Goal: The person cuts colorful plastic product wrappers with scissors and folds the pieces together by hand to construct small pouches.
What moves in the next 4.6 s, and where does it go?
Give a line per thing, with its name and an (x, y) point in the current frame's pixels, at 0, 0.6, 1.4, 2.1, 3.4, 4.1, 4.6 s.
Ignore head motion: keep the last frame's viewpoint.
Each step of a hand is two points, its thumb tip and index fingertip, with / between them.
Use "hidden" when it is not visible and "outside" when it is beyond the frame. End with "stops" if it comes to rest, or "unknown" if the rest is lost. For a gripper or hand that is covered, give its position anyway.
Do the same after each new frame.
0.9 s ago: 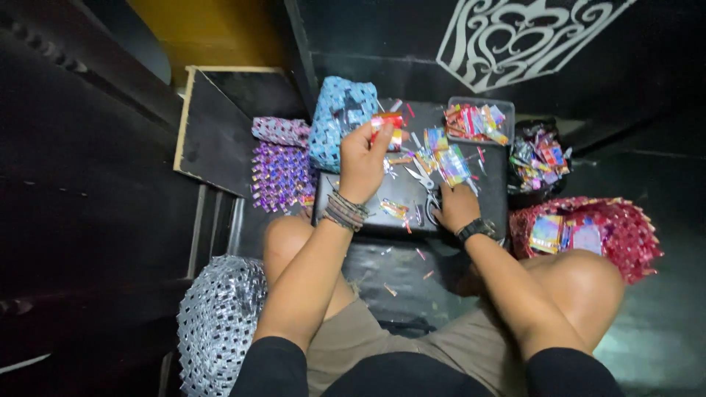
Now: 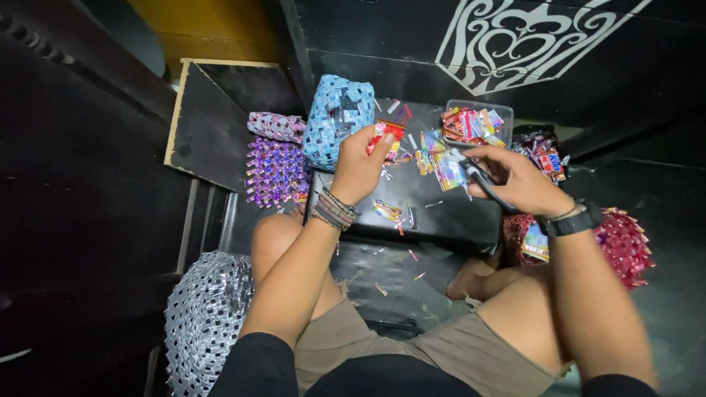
black-handled scissors: (479, 179) (472, 186) (468, 187) (476, 191) (438, 201) stops
red and yellow plastic wrapper: (387, 135) (409, 155) (410, 161) (413, 163) (416, 144) (430, 173) (446, 153)
left hand: (391, 136)/(391, 148) (413, 154)/(414, 163) (416, 159)/(413, 174) (414, 159)/(413, 174) (394, 143)/(419, 129) (422, 152)/(426, 131) (433, 165)/(428, 165)
right hand: (467, 189)/(465, 157) (466, 206)/(459, 171) (464, 205)/(457, 176) (469, 205)/(464, 180) (438, 158)/(440, 134) (439, 167)/(437, 172) (461, 151)/(466, 132)

